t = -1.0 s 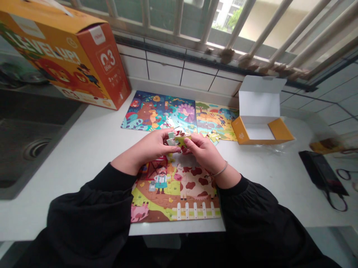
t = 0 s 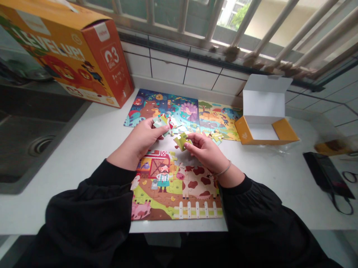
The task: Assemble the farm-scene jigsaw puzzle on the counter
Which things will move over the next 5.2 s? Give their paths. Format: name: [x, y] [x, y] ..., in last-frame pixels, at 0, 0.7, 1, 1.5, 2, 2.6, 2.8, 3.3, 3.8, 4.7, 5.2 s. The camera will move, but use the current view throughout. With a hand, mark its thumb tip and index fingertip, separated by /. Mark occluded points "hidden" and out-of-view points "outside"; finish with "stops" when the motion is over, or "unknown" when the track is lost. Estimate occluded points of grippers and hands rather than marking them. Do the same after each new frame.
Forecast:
bunch of loose puzzle pieces: [163, 122] [165, 126] [166, 126] [167, 127] [166, 128] [168, 128] [168, 129] [167, 128] [168, 128] [168, 129] [173, 133]
green grass puzzle piece: [182, 141] [180, 153] [181, 154] [182, 157] [182, 157] [187, 153] [184, 155] [181, 156] [181, 157] [176, 180] [176, 180]
left hand: [172, 127]/[166, 126] [174, 131]/[168, 130] [174, 132]/[168, 132] [174, 132]/[168, 132] [174, 133]/[168, 134] [174, 135]/[168, 135] [174, 135]/[167, 135] [174, 134]/[168, 135] [174, 134]/[169, 134] [175, 134]/[169, 134] [182, 138]/[177, 138]
right hand: [183, 145]/[183, 142] [179, 155]/[180, 146] [180, 153]/[177, 151] [179, 166]/[176, 153] [178, 165]/[177, 152] [183, 150]/[189, 148] [182, 150]/[190, 148] [181, 151]/[191, 152] [181, 152]/[190, 153] [174, 165]/[182, 163] [200, 133]/[204, 134]

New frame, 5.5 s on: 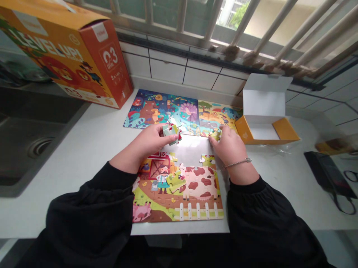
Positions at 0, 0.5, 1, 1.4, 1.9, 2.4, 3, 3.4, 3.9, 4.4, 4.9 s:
bunch of loose puzzle pieces: [172, 132] [172, 132] [172, 133] [172, 133] [173, 133] [172, 134] [173, 134] [174, 135] [175, 142] [175, 138] [174, 139]
yellow-green puzzle piece: [216, 135] [216, 132] [189, 153] [181, 156] [182, 155] [183, 155] [182, 156] [183, 158] hidden hidden hidden
right hand: [212, 137]/[221, 129] [215, 136]/[215, 128] [184, 155]/[182, 145] [178, 159]/[177, 153] [179, 158]/[176, 154] [177, 159]/[176, 155] [177, 165]/[176, 155] [184, 145]/[189, 137] [180, 150]/[183, 144] [178, 168]/[182, 156] [184, 146]/[186, 143]

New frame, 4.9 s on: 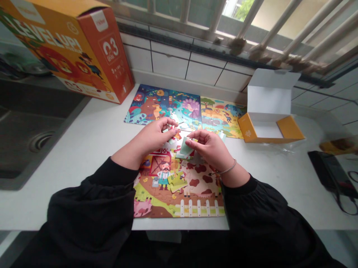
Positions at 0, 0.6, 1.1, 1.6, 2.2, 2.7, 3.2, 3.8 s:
pale blue and green corner puzzle piece: [187, 146] [189, 131] [183, 139] [181, 138] [181, 135] [186, 131] [186, 132] [195, 124]
left hand: [179, 131]/[177, 129] [180, 130]/[177, 137] [184, 135]/[177, 138] [181, 130]/[176, 135] [181, 128]/[172, 137] [186, 129]/[175, 140] [183, 133]/[174, 134] [177, 129]/[180, 125]
right hand: [185, 143]/[187, 140] [192, 138]/[198, 133] [190, 144]/[188, 141] [182, 155]/[189, 150] [184, 147]/[186, 132] [191, 137]/[193, 147] [190, 138]/[192, 148] [201, 129]/[199, 139]

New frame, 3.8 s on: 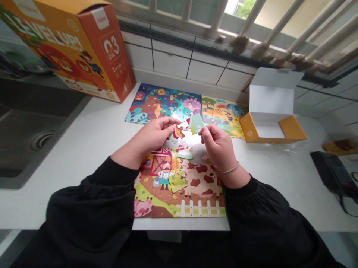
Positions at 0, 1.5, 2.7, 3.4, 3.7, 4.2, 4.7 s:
bunch of loose puzzle pieces: [178, 132] [174, 125] [181, 137] [180, 138] [180, 138] [180, 136] [175, 132]
red barn roof puzzle piece: [178, 132] [176, 128] [186, 136] [187, 138] [188, 136] [191, 132] [188, 138]
left hand: [178, 128]/[181, 125] [176, 122]/[171, 115] [186, 131]/[177, 130] [188, 136]/[177, 132] [188, 136]/[177, 132] [184, 135]/[175, 130] [182, 130]/[176, 126]
right hand: [202, 129]/[200, 138] [183, 154]/[191, 147] [193, 134]/[191, 131] [188, 140]/[189, 134] [189, 138]/[192, 137] [194, 132]/[197, 133] [192, 136]/[192, 130]

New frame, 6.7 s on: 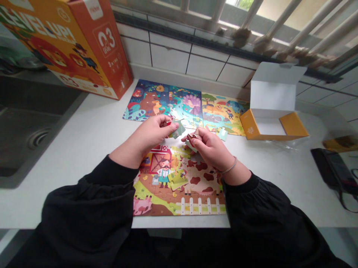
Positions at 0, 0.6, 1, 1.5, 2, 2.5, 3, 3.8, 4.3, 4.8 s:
bunch of loose puzzle pieces: [176, 128] [173, 124] [175, 122] [186, 142] [186, 138] [178, 128] [166, 116] [154, 110] [156, 111] [133, 106]
red barn roof puzzle piece: [191, 140] [198, 140] [204, 143] [223, 155] [217, 145] [200, 133] [198, 135] [171, 137] [170, 137] [156, 136]
left hand: [181, 125]/[173, 129] [177, 119]/[172, 123] [177, 115]/[175, 119] [192, 133]/[192, 138] [189, 129]/[190, 133] [180, 123]/[178, 125] [165, 110]/[164, 112] [150, 101]/[147, 107] [154, 103]/[150, 108] [126, 97]/[125, 107]
right hand: [191, 140]/[198, 144] [201, 128]/[196, 145] [211, 122]/[201, 141] [239, 125]/[218, 155] [228, 119]/[208, 145] [206, 121]/[195, 131] [196, 138]/[201, 137] [166, 140]/[172, 138] [169, 140]/[168, 136] [150, 140]/[155, 131]

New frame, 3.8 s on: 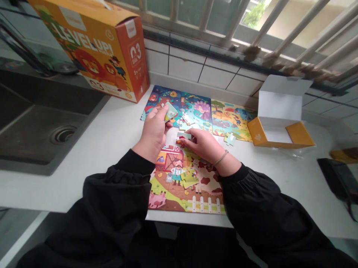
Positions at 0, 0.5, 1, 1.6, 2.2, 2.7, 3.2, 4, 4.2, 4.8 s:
bunch of loose puzzle pieces: [171, 112] [173, 113] [153, 108] [156, 107] [162, 109] [167, 112] [180, 117] [172, 114] [174, 115] [176, 116]
pale blue puzzle piece with red edge: hidden hidden hidden hidden hidden hidden [189, 131] [187, 140] [186, 142] [183, 140]
red barn roof puzzle piece: [183, 138] [183, 138] [169, 136] [168, 138] stops
left hand: [168, 105]/[165, 110] [172, 106]/[168, 111] [148, 100]/[146, 108] [153, 98]/[151, 108] [161, 102]/[157, 110] [165, 103]/[163, 110] [180, 110]/[179, 117] [170, 105]/[168, 112] [172, 107]/[169, 116] [175, 110]/[172, 117]
right hand: [179, 140]/[184, 139] [182, 140]/[180, 137] [165, 139]/[169, 132] [165, 145]/[166, 133] [164, 144]/[168, 137] [188, 124]/[188, 123] [188, 133]/[193, 129] [184, 137]/[187, 134] [182, 139]/[184, 136] [182, 143]/[177, 134]

